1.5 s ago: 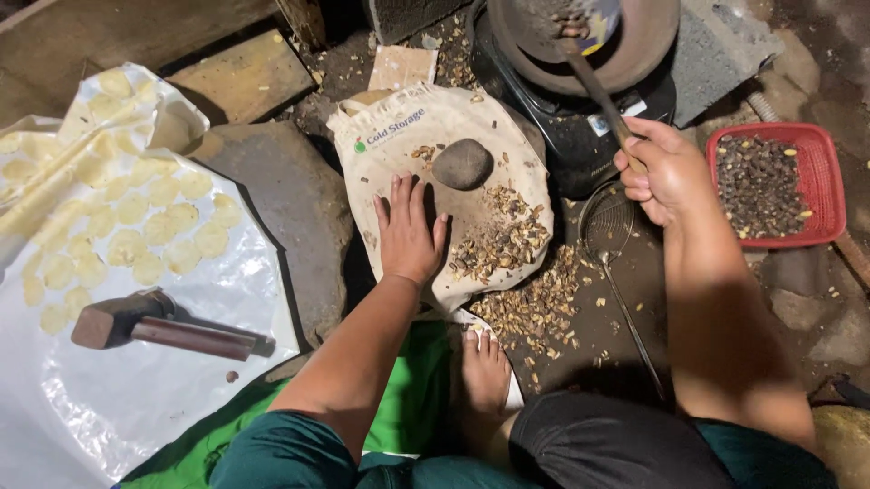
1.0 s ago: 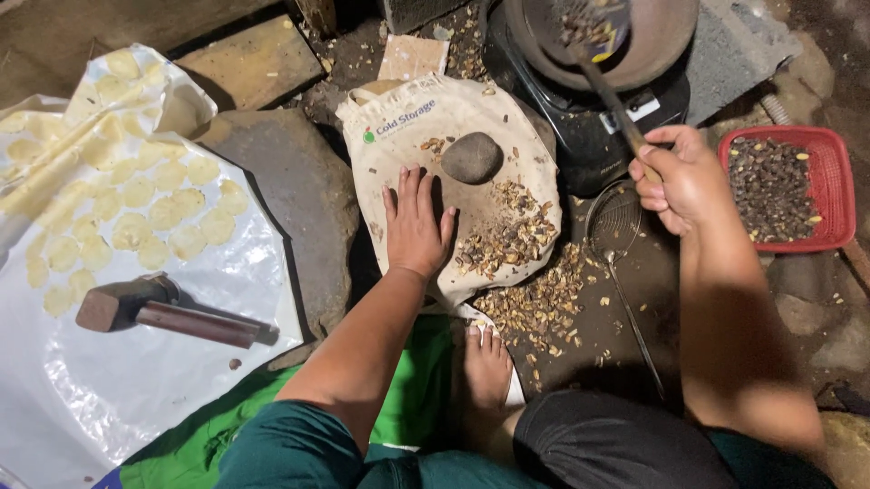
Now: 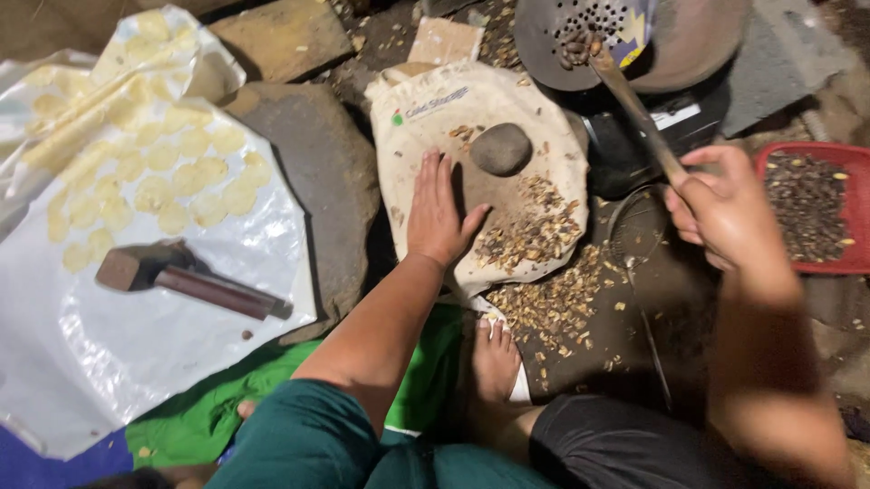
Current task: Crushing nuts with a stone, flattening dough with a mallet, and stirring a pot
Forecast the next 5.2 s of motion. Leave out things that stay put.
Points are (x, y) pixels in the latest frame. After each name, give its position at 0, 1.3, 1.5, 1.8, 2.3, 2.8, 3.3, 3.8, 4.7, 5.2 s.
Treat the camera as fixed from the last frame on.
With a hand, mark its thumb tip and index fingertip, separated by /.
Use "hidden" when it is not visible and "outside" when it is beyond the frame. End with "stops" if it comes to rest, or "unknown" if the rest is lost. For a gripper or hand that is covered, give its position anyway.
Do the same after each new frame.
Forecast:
perforated ladle with wooden handle: (601, 60) (671, 25) (691, 11) (642, 62) stops
round grey stone: (500, 149) (500, 149) (500, 149) (500, 149) (491, 156) (526, 170) (530, 191) (495, 188) (488, 193) (492, 185)
left hand: (488, 203)/(445, 157) (472, 208)/(466, 193) (468, 215)/(464, 189) (466, 211)/(464, 193) (469, 206)/(464, 200) (473, 212)/(462, 200) (483, 205)/(473, 196) (457, 210)/(456, 197) (446, 211)/(443, 196) (470, 207)/(459, 197)
right hand: (680, 181)/(690, 158) (684, 123)/(694, 109) (705, 130)/(716, 107) (611, 128)/(589, 98) (478, 182)/(483, 140) (536, 187)/(549, 142) (519, 208)/(528, 170) (482, 200)/(492, 172) (475, 204)/(479, 173) (483, 200)/(486, 167)

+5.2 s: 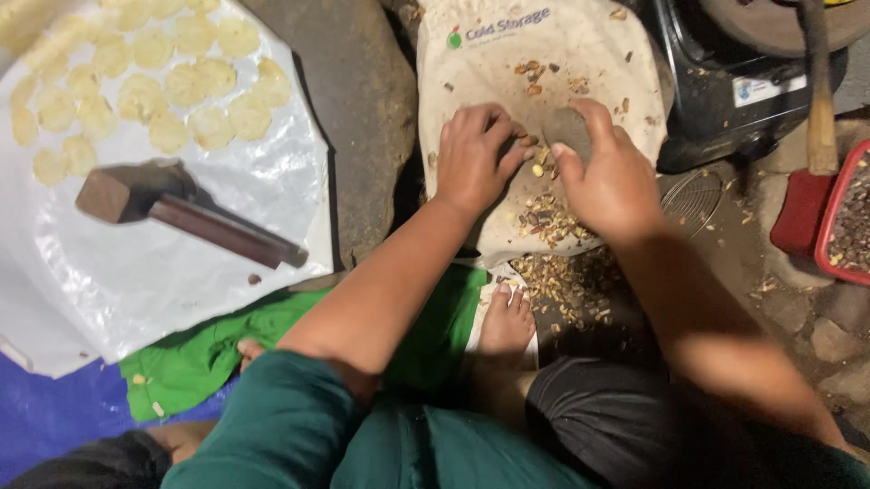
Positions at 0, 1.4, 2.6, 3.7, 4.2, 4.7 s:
round grey stone: (565, 132) (539, 153) (523, 138) (526, 117) (488, 130) (503, 121)
left hand: (530, 151)/(519, 137) (511, 145)/(503, 144) (489, 155)/(492, 134) (476, 142)/(487, 121) (472, 153)/(459, 105) (479, 165)/(467, 117)
right hand: (560, 150)/(572, 110) (535, 170)/(537, 137) (515, 161)/(516, 118) (521, 137)/(529, 98) (487, 156)/(479, 108) (498, 148)/(510, 120)

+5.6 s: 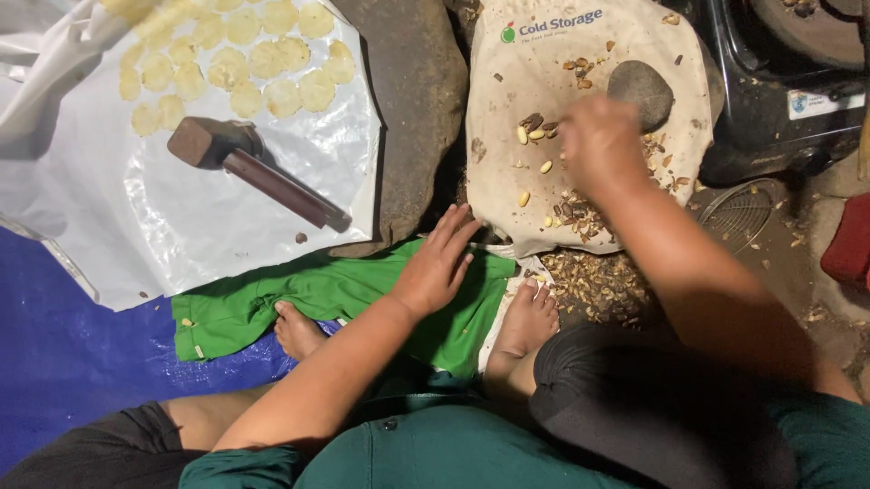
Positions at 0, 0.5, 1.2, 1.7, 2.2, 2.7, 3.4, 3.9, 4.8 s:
round grey stone: (640, 95) (633, 89) (612, 110) (599, 121) (652, 106) stops
handful of pale nut kernels: (536, 143) (536, 143) (536, 143) (536, 143) (536, 143) (536, 143) (536, 143) (536, 143) (610, 121)
left hand: (471, 257)/(480, 221) (532, 262)/(554, 238) (531, 347)/(552, 361) (535, 272)/(533, 284) (520, 358)/(532, 344) (513, 360)/(519, 328) (549, 233)/(554, 231) (490, 190)/(485, 214) (508, 185)/(518, 193)
right hand: (567, 129)/(568, 121) (611, 115)/(632, 55) (608, 108)/(628, 72) (582, 125)/(613, 98) (568, 126)/(565, 131) (595, 132)/(593, 125) (576, 178)/(584, 166) (576, 146)/(569, 140) (577, 133)/(569, 125)

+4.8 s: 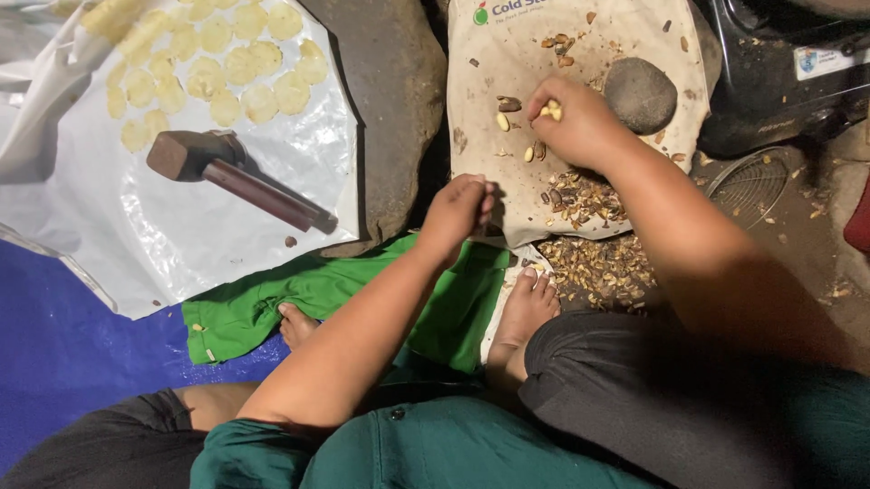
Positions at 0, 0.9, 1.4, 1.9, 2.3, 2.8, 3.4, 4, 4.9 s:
square-headed mallet: (227, 175) (227, 175) (227, 175) (225, 173) (247, 207) (145, 180) (103, 148) (148, 129) (91, 178)
handful of pale nut kernels: (551, 110) (444, 252) outside hidden hidden hidden hidden hidden hidden
left hand: (480, 183)/(492, 191) (483, 186)/(487, 202) outside/(34, 180) (214, 202)/(211, 192) (202, 195)/(201, 191) (201, 188)/(193, 184) (224, 175)/(209, 174) (221, 209)/(203, 189) (230, 199)/(210, 187)
right hand: (545, 127)/(536, 120) (465, 258)/(447, 244) (340, 218)/(348, 208) (255, 193)/(277, 163) (282, 214)/(296, 178) (189, 192)/(206, 160) (137, 158)/(168, 134) (174, 140)/(204, 106) (141, 185)/(153, 168)

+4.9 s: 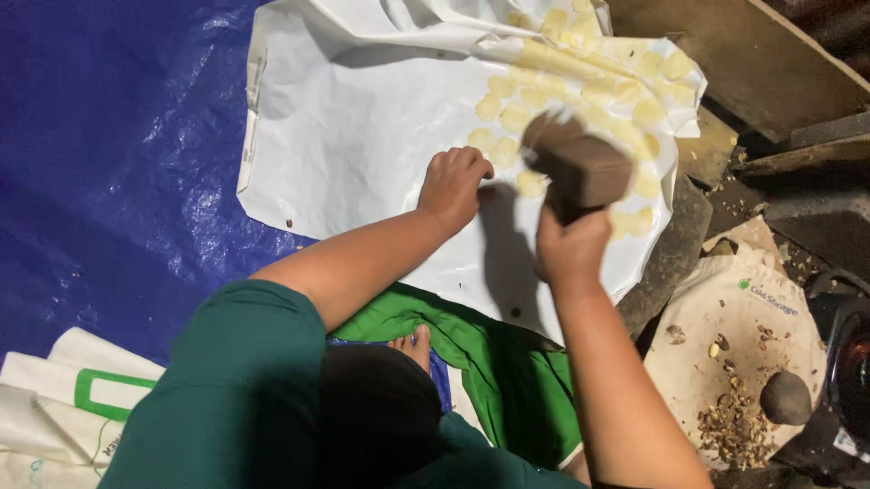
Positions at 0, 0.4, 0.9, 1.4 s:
square-headed mallet: (576, 179) (570, 165) (620, 172) (553, 175)
left hand: (475, 195)/(483, 179) (470, 180)/(472, 171) (499, 197)/(501, 195) (469, 173)/(476, 168)
right hand: (552, 193)/(561, 188) (550, 172)/(569, 179) (595, 179)/(597, 199) (537, 191)/(565, 181)

